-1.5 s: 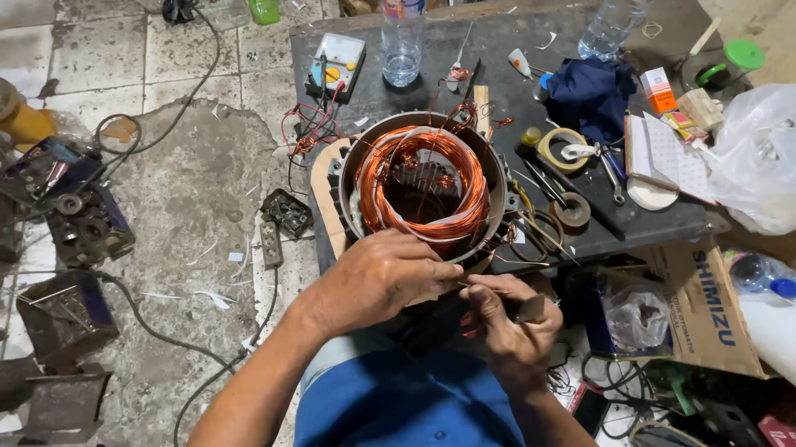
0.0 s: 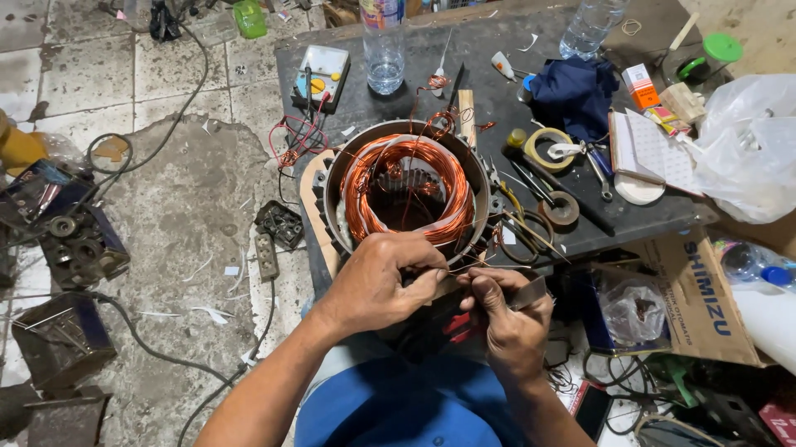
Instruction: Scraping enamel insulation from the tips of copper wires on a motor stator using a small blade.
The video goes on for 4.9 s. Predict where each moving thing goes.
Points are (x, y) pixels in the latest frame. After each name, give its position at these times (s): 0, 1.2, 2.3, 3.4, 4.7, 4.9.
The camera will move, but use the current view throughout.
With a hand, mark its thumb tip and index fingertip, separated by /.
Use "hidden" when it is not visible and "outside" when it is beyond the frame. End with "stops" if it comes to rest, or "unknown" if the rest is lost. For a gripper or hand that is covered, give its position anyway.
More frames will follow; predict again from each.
red-handled utility knife: (491, 312) (445, 294) (453, 299) (461, 341) (445, 305) (463, 332)
copper wire lead: (463, 269) (470, 281) (474, 288) (460, 273) (467, 287) (468, 288)
right hand: (479, 281)/(472, 275) (445, 290)/(458, 275) (455, 301)/(458, 286) (475, 291)/(459, 275) (459, 296)/(463, 286) (487, 305)/(482, 297)

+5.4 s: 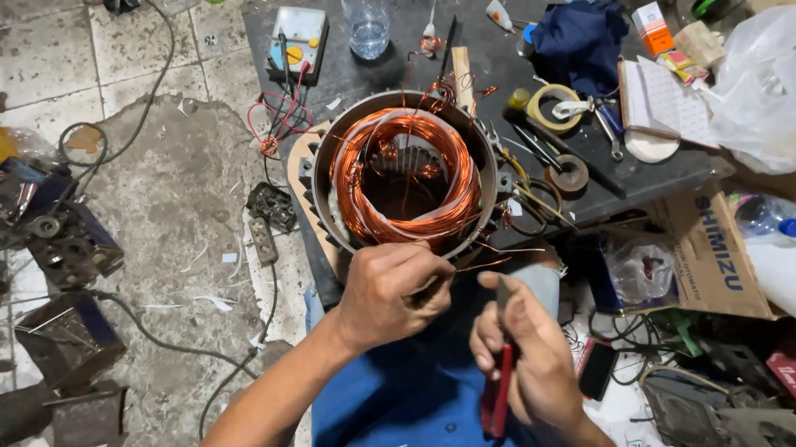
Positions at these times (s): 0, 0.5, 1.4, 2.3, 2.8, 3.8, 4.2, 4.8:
red-handled utility knife: (501, 370) (514, 350) (463, 306) (506, 325) (489, 333) (476, 294) hidden hidden
copper wire lead: (480, 264) (474, 271) (475, 276) (476, 271) (471, 265) (479, 265) (477, 270) (473, 287)
left hand: (447, 276)/(446, 274) (441, 270)/(446, 280) (445, 281)/(449, 286) (435, 276)/(444, 281) (433, 275)/(443, 275) (440, 268)/(441, 271) (440, 270)/(442, 277) (429, 279)/(433, 288)
right hand: (516, 297)/(481, 280) (516, 262)/(494, 268) (467, 304)/(469, 266) (552, 258)/(532, 259) (493, 265)/(484, 261) (481, 303)/(452, 274) (467, 284)/(466, 266) (424, 301)/(445, 269)

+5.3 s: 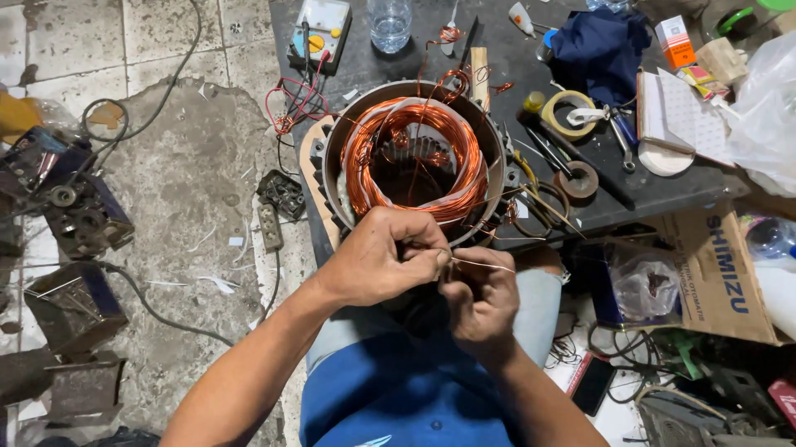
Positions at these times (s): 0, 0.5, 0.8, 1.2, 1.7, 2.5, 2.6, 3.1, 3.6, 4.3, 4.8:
red-handled utility knife: hidden (477, 319) (470, 311) (458, 320) (504, 286) (470, 290) (480, 290) (530, 291) (526, 297) (519, 307) (483, 314)
copper wire lead: (481, 263) (480, 254) (482, 254) (481, 253) (477, 250) (479, 256) (481, 256) (478, 258) (475, 273) (471, 281) (481, 267)
right hand: (453, 280)/(463, 257) (494, 292)/(491, 258) (492, 263)/(486, 254) (475, 265)/(467, 257) (481, 266)/(501, 241) (490, 294)/(462, 245) (463, 284)/(470, 243) (586, 292)/(597, 276) (464, 289)/(475, 264) (493, 311)/(504, 291) (476, 277)/(484, 264)

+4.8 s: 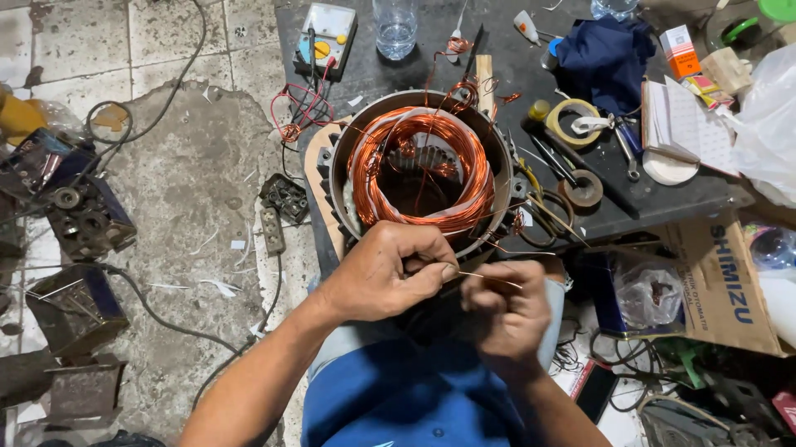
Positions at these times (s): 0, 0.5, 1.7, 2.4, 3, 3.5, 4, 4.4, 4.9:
red-handled utility knife: (491, 326) (459, 332) (491, 334) (482, 294) (505, 305) (528, 316) (508, 282) (505, 286) (503, 299)
copper wire lead: (489, 278) (488, 263) (462, 273) (482, 268) (477, 278) (474, 305) (447, 303) (469, 311) (466, 303)
left hand: (451, 268)/(446, 281) (453, 264)/(451, 264) (453, 257)/(446, 262) (449, 267)/(444, 276) (443, 270)/(445, 279) (445, 284)/(439, 295) (438, 293)/(435, 305) (438, 295)/(431, 297) (430, 289)/(429, 294)
right hand: (483, 289)/(492, 275) (469, 274)/(464, 264) (485, 307)/(470, 284) (479, 307)/(471, 261) (518, 291)/(525, 263) (479, 347)/(487, 315) (430, 329)/(435, 307) (439, 323)/(455, 292) (453, 328)/(473, 296)

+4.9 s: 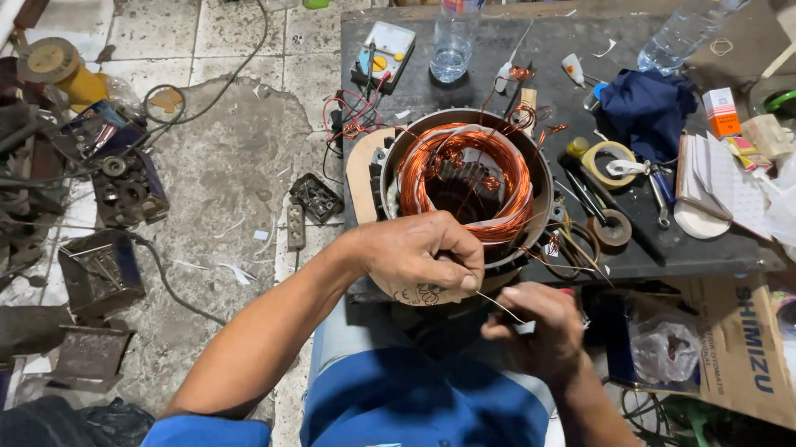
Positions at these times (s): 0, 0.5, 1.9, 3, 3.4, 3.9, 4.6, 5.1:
red-handled utility knife: (537, 308) (554, 311) (495, 304) (503, 358) (585, 337) (497, 331) (502, 303) (566, 320)
copper wire lead: (501, 305) (497, 313) (512, 300) (510, 274) (524, 273) (490, 282) (504, 281) (512, 286)
left hand: (470, 286)/(466, 293) (470, 294)/(462, 298) (479, 282)/(471, 289) (485, 271)/(482, 274) (483, 271)/(483, 271) (488, 268)/(480, 269) (479, 272)/(472, 281) (479, 273)/(468, 282)
right hand: (483, 329)/(509, 300) (492, 336)/(511, 301) (478, 311)/(497, 284) (530, 292)/(517, 282) (650, 286)/(637, 283) (490, 323)/(488, 293) (517, 316)/(496, 267) (612, 341)/(635, 329)

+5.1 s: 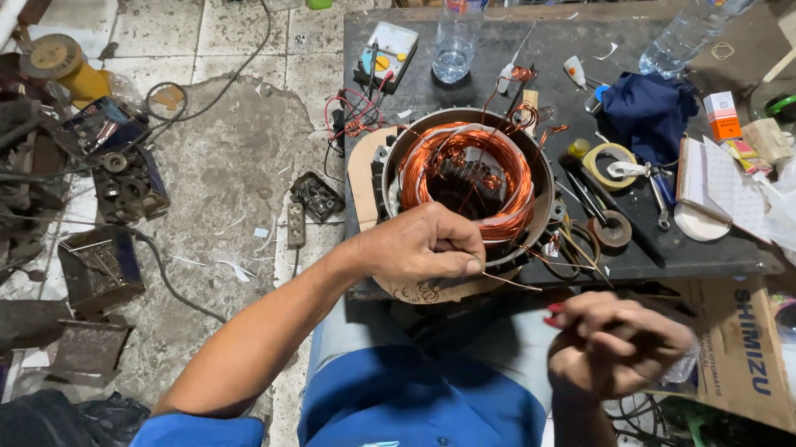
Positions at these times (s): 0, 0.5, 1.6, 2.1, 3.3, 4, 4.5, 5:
red-handled utility knife: (565, 317) (538, 303) (526, 294) (502, 306) (507, 325) (531, 308) (543, 312) (497, 295)
copper wire lead: (511, 282) (497, 303) (502, 308) (513, 294) (521, 275) (511, 264) (499, 281) (516, 284)
left hand: (478, 269)/(467, 278) (476, 283)/(469, 289) (474, 284)/(468, 292) (477, 273)/(478, 284) (483, 268)/(485, 267) (485, 259)/(481, 261) (490, 277)/(484, 281) (482, 267)/(490, 275)
right hand: (610, 337)/(632, 326) (474, 321)/(492, 296) (465, 312)/(484, 289) (483, 313)/(501, 280) (527, 309)/(525, 274) (513, 282)/(536, 263) (511, 283)/(514, 294) (474, 296)/(501, 265)

